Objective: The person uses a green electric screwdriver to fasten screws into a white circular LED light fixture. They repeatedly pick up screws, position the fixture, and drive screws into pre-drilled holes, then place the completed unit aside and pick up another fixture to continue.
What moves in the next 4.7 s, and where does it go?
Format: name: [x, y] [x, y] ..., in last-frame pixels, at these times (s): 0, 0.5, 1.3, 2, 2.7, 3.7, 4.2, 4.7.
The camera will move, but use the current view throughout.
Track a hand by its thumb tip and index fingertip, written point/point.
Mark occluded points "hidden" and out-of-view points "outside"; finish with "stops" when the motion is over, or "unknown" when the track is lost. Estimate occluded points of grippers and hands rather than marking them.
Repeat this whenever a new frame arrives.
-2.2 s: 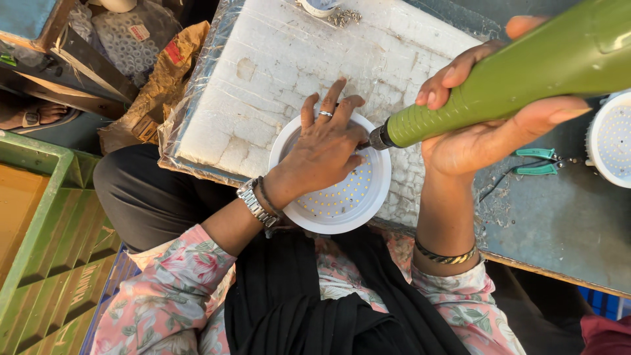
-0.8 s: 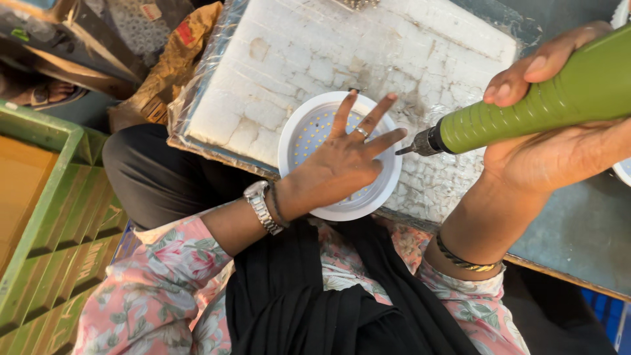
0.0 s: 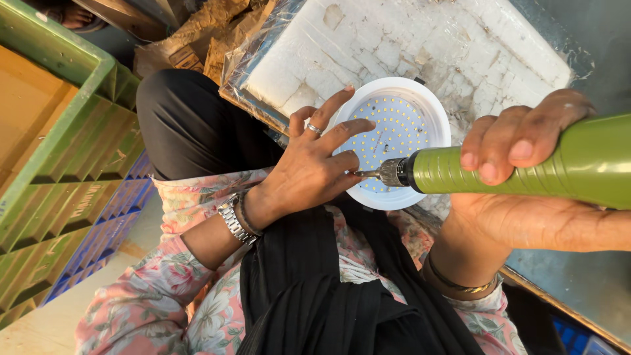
green electric screwdriver: [523, 166] [532, 161] [523, 121] [529, 140] [618, 149] outside outside outside
white round LED light fixture: [388, 144] [387, 144] [386, 145] [391, 146] [391, 156] [415, 183] stops
left hand: [359, 181]/[345, 171] [356, 201]/[356, 169] [355, 199]/[359, 156] [355, 200]/[360, 161] [351, 180]/[364, 160] [412, 174]/[407, 161] [412, 173]/[404, 159] [416, 161]/[404, 151]
right hand: outside/[535, 172] outside/[564, 127] [614, 200]/[521, 66] [600, 223]/[511, 86] outside outside outside outside

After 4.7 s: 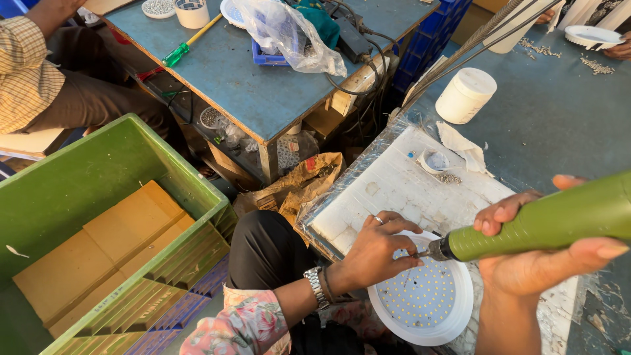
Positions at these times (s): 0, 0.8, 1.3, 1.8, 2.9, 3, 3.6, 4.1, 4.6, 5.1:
green electric screwdriver: [542, 223] [518, 213] [528, 206] [543, 202] [552, 196] [551, 194] [521, 194] [507, 194] [501, 194] [516, 198]
white round LED light fixture: [420, 288] [411, 300] [418, 299] [414, 299] [419, 293] [420, 288] [402, 275] stops
left hand: [418, 269]/[408, 261] [419, 268]/[412, 258] [416, 260]/[408, 254] [416, 259]/[407, 254] [411, 267]/[411, 244] [411, 267]/[413, 244] [393, 262]/[397, 241] [394, 266]/[397, 235] [395, 270]/[400, 231] [394, 269]/[403, 233]
right hand: [608, 259]/[544, 194] [599, 218]/[539, 183] [602, 232]/[530, 186] [604, 225]/[530, 182] [582, 226]/[523, 181] [581, 224]/[523, 178] [538, 219]/[490, 176] [513, 226]/[462, 181] [497, 234]/[444, 186] [520, 237]/[467, 187]

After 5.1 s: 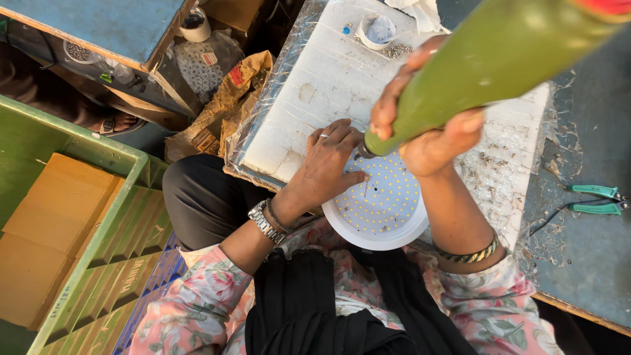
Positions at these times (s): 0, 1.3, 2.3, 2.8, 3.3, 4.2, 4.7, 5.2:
green electric screwdriver: [483, 61] [518, 84] [484, 118] [481, 78] [472, 58] [451, 65] [510, 100] [577, 187]
white round LED light fixture: [376, 191] [386, 198] [386, 195] [378, 185] [372, 185] stops
left hand: [364, 182]/[365, 140] [363, 175]/[353, 169] [374, 187]/[362, 180] [363, 178]/[356, 161] [356, 177]/[354, 153] [358, 178]/[357, 147] [354, 177]/[361, 151] [371, 233]/[369, 232]
right hand: [491, 121]/[418, 63] [610, 115]/[516, 58] [583, 119]/[516, 70] [552, 112]/[482, 57] [492, 92]/[436, 46] [454, 117]/[396, 68] [608, 136]/[506, 68] outside/[586, 159]

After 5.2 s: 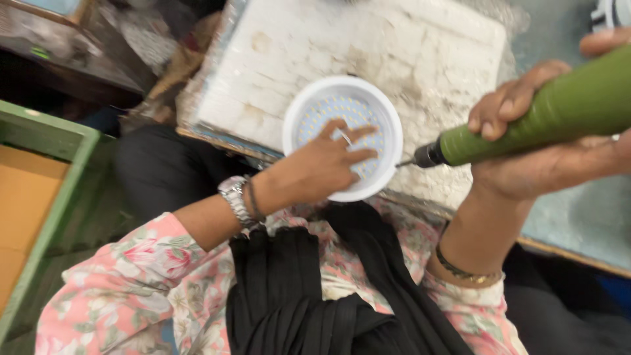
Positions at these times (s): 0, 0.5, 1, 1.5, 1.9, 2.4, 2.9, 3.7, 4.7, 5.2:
green electric screwdriver: [542, 113] [517, 141] [553, 147] [543, 144] [531, 143] [517, 149] [540, 113] [514, 125] [484, 140] [543, 27]
white round LED light fixture: [342, 138] [355, 146] [355, 146] [355, 146] [355, 146] [355, 146] [338, 131] [338, 118] [338, 126] [340, 137]
left hand: [342, 187]/[340, 186] [366, 190]/[360, 187] [382, 168]/[370, 160] [385, 174]/[379, 168] [391, 184]/[385, 177] [392, 184]/[390, 176] [378, 177]/[376, 156] [371, 193]/[364, 150] [341, 212]/[361, 124] [344, 84]/[341, 59]
right hand: outside/[552, 83] [628, 144]/[555, 102] outside/[590, 107] outside/[585, 103] [629, 163]/[559, 120] [620, 173]/[547, 132] outside/[548, 71] [592, 174]/[523, 85] [553, 150]/[472, 111] outside

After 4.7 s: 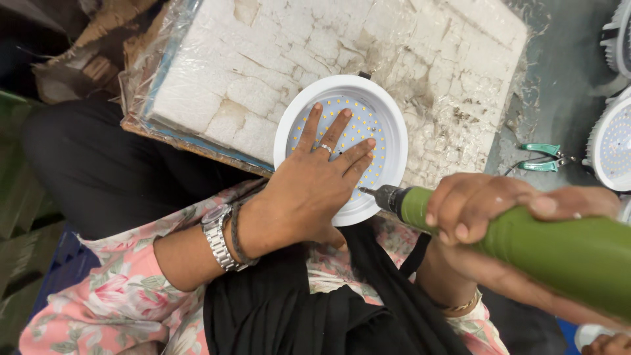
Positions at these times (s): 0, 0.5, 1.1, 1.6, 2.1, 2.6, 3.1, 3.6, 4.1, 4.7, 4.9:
green electric screwdriver: [527, 242] outside [601, 115] [563, 127] [540, 153] [488, 185] [469, 186] [454, 209] [490, 167] hidden hidden
white round LED light fixture: [340, 150] [340, 164] [340, 163] [341, 164] [342, 164] [333, 165] [322, 167] [314, 163] [331, 181] [371, 180] [355, 187]
left hand: [331, 249]/[367, 151] [354, 102]/[355, 69] [355, 110]/[346, 94] [356, 111]/[348, 94] [359, 104]/[351, 91] [278, 174]/[277, 128] [284, 189]/[280, 133] [279, 188]/[273, 134] [284, 194]/[285, 141] [271, 163]/[266, 114] [277, 107]/[262, 84]
right hand: [611, 281]/[521, 205] outside outside/[621, 64] outside/[582, 81] outside/[578, 97] outside/[515, 162] [612, 284]/[531, 129] [594, 317]/[443, 200] [615, 260]/[501, 142] [344, 256]/[370, 211] [350, 253]/[355, 230]

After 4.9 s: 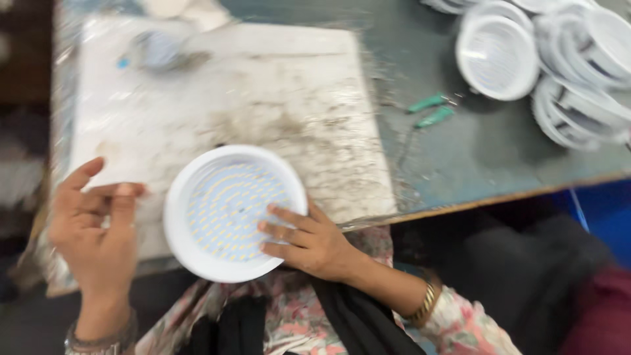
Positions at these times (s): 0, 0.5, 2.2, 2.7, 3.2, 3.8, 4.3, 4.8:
white round LED light fixture: [237, 213] [517, 30] hidden hidden hidden [517, 52] stops
white round LED light fixture: hidden hidden hidden hidden outside [346, 166] [569, 36] [521, 42]
left hand: [132, 193]/[110, 185] [162, 188]/[148, 180] outside outside outside [299, 138]/[298, 127] [304, 88]/[327, 95] [302, 92]/[333, 101]
right hand: [280, 266]/[266, 245] [483, 54]/[498, 41] [136, 206]/[114, 223] [178, 176]/[161, 196] [153, 109]/[109, 141] [408, 163]/[378, 138] [529, 56]/[539, 46] [437, 45]/[466, 8]

